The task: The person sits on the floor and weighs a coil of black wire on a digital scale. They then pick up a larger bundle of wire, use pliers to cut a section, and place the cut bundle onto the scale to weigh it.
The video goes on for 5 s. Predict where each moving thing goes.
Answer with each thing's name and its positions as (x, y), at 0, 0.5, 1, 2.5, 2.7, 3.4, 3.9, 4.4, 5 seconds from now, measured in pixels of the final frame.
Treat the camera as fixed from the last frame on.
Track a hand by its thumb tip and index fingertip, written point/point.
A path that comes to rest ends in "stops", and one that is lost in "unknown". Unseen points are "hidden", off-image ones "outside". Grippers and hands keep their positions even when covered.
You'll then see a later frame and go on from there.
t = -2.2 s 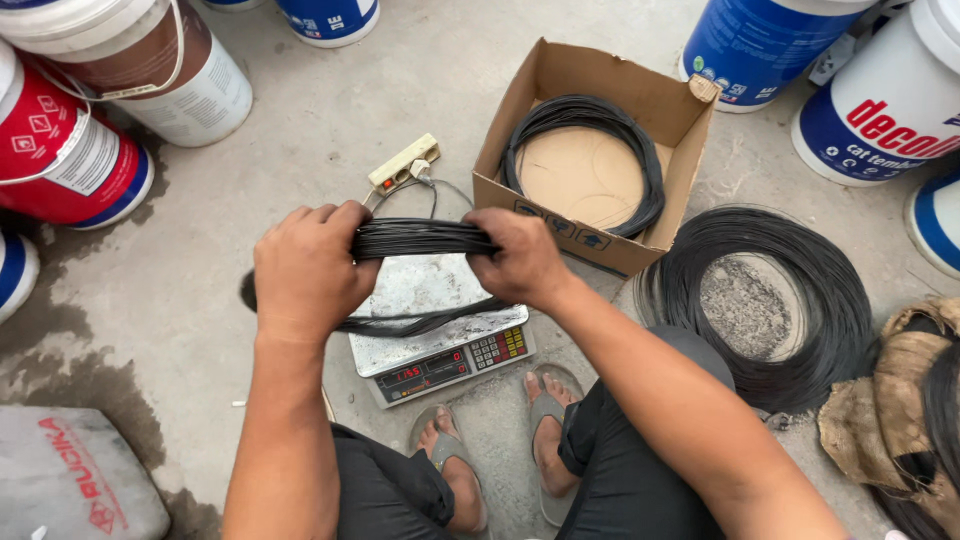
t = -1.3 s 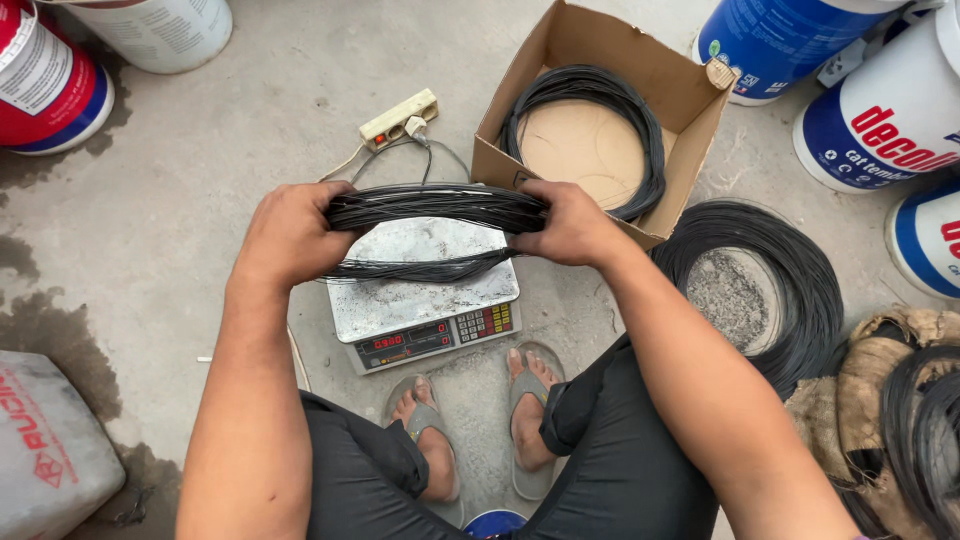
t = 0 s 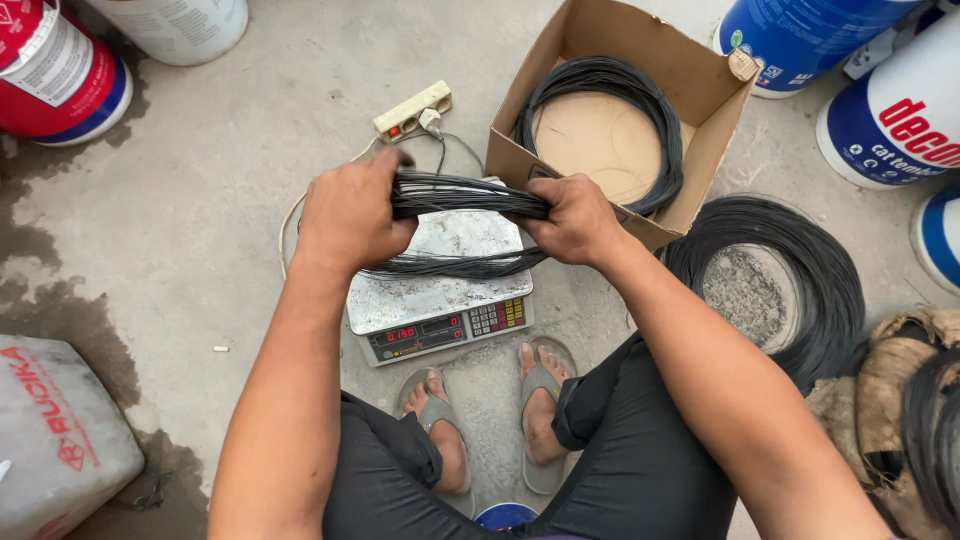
coil of black wire: (447, 225) (436, 248) (449, 243) (432, 234) (437, 236) (456, 218) (450, 221) (443, 219) (457, 237)
left hand: (401, 224)/(406, 165) (442, 242)/(422, 249) (442, 167)/(418, 245) (470, 267)/(452, 158) (443, 218)/(435, 177) (432, 207)/(428, 200) (442, 201)/(439, 203) (443, 188)/(435, 176) (491, 211)/(485, 174)
right hand: (509, 217)/(531, 215) (482, 227)/(504, 211) (491, 219)/(490, 163) (487, 208)/(483, 169) (487, 212)/(484, 177) (463, 218)/(451, 198) (453, 230)/(449, 228) (439, 231)/(449, 225) (474, 187)/(475, 187)

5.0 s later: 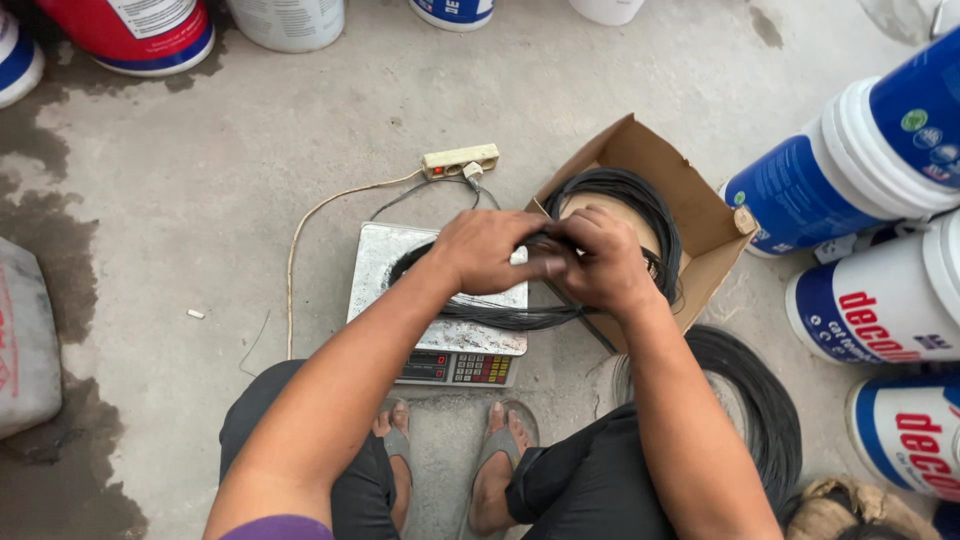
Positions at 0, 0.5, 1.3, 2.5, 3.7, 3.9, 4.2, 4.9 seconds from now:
coil of black wire: (518, 276) (502, 276) (514, 275) (513, 275) (503, 247) (502, 253) (505, 252) (504, 278)
left hand: (565, 263)/(556, 232) (544, 254)/(534, 232) (552, 263)/(549, 228) (498, 268)/(509, 229) (436, 211)/(447, 198) (450, 225)/(457, 200) (457, 231)/(472, 204) (497, 250)/(545, 236)
right hand: (545, 239)/(548, 239) (558, 229)/(559, 230) (578, 225)/(590, 205) (509, 266)/(506, 240) (550, 235)/(601, 180) (558, 246)/(579, 222) (586, 235)/(585, 221) (545, 257)/(552, 265)

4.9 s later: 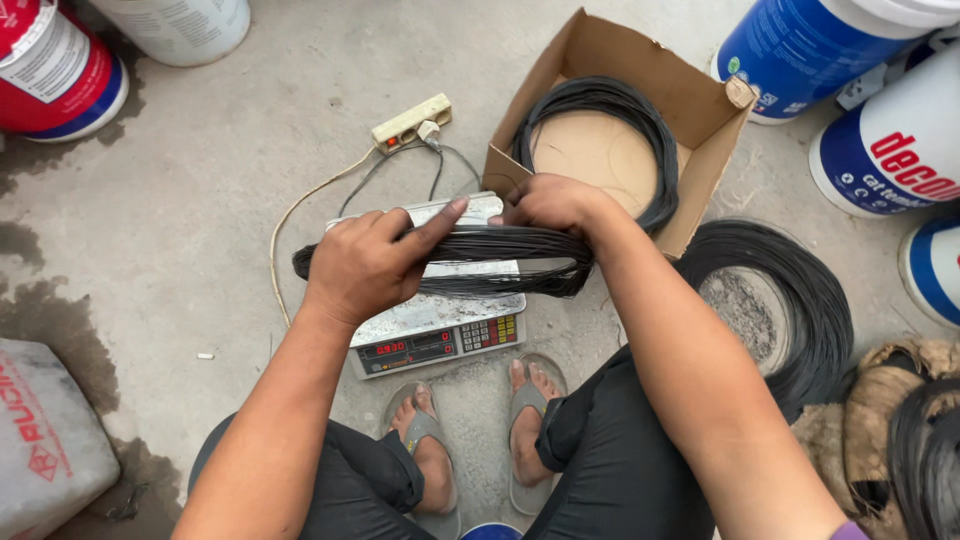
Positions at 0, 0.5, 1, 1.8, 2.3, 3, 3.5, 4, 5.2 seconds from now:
coil of black wire: (446, 260) (432, 229) (424, 237) (401, 263) (407, 265) (429, 257) (416, 258) (430, 266) (425, 205)
left hand: (418, 237)/(463, 209) (398, 228)/(408, 158) (378, 230)/(383, 194) (381, 205)/(396, 186) (468, 228)/(456, 188) (470, 229)/(475, 205) (458, 229)/(455, 204) (469, 249)/(469, 230) (316, 191)/(300, 199)
right hand: (493, 219)/(504, 224) (484, 293)/(475, 221) (451, 244)/(458, 244) (472, 210)/(443, 209) (479, 196)/(474, 196) (520, 174)/(513, 156) (472, 219)/(481, 207) (464, 256)/(484, 256) (512, 169)/(536, 184)

